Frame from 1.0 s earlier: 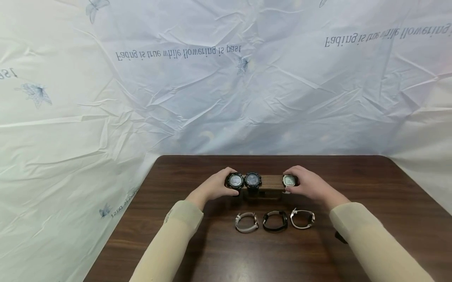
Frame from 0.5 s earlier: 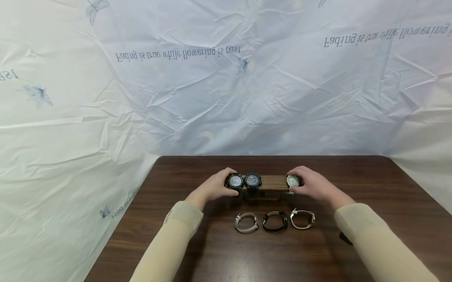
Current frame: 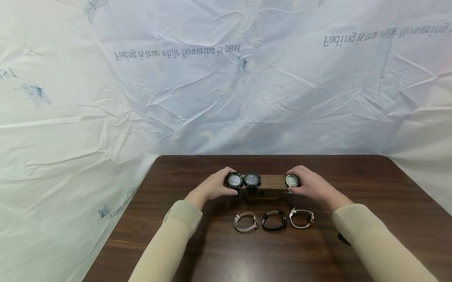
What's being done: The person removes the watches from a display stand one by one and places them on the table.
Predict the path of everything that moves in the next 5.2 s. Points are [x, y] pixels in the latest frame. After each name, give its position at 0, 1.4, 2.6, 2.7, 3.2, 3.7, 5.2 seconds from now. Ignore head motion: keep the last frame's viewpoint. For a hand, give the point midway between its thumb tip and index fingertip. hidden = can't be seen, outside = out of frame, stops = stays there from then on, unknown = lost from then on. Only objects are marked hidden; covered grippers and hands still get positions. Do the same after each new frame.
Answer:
pale green digital watch: [292, 181] [307, 183] [303, 194] [299, 195] [282, 197] [266, 198] [234, 211]
right hand: [290, 183] [306, 185] [300, 196] [297, 196] [281, 196] [266, 199] [238, 210]

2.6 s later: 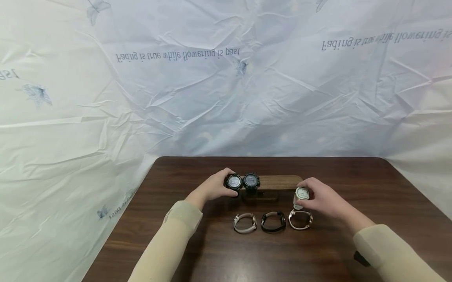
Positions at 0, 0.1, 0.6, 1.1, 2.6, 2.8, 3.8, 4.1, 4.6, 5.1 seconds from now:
pale green digital watch: [302, 195] [298, 196] [281, 197] [266, 199] [234, 211] [229, 213] [222, 221] [220, 225] stops
right hand: [299, 196] [296, 197] [281, 197] [265, 200] [237, 211] [233, 212] [229, 221] [228, 224] [226, 227] [227, 229]

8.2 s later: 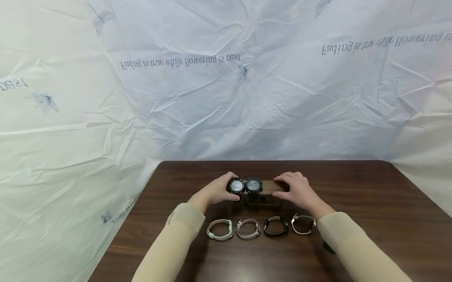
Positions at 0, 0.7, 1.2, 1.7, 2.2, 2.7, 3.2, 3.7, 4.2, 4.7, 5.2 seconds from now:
large black sports watch: [236, 186] [236, 186] [236, 186] [236, 186] [235, 187] [230, 186] [226, 186] [222, 185] [229, 189] [238, 204] [241, 215]
left hand: [241, 190] [241, 189] [239, 188] [239, 188] [237, 189] [233, 187] [228, 186] [224, 186] [231, 191] [241, 205] [244, 217]

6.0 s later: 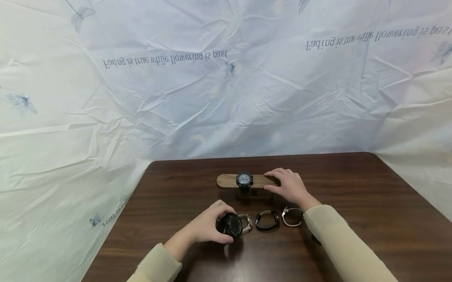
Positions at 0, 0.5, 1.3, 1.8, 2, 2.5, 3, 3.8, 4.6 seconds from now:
large black sports watch: [231, 226] [229, 233] [234, 246] stops
left hand: [236, 229] [238, 236] [241, 251] [242, 252] [243, 248] [243, 237] [239, 217] [236, 194] [238, 182]

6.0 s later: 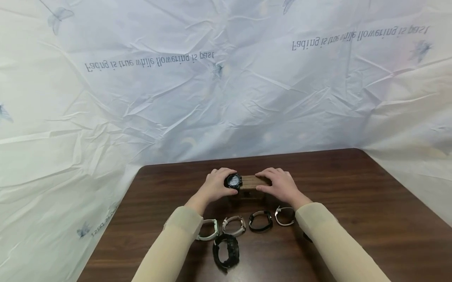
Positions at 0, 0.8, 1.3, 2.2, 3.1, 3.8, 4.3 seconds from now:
black sports watch with blue-gray face: [234, 182] [225, 182] [222, 182] [218, 182] [217, 183] [214, 182] [209, 182]
left hand: [239, 182] [229, 183] [227, 184] [223, 184] [219, 185] [217, 185] [211, 183]
right hand: [258, 183] [258, 183] [260, 182] [268, 181] unknown

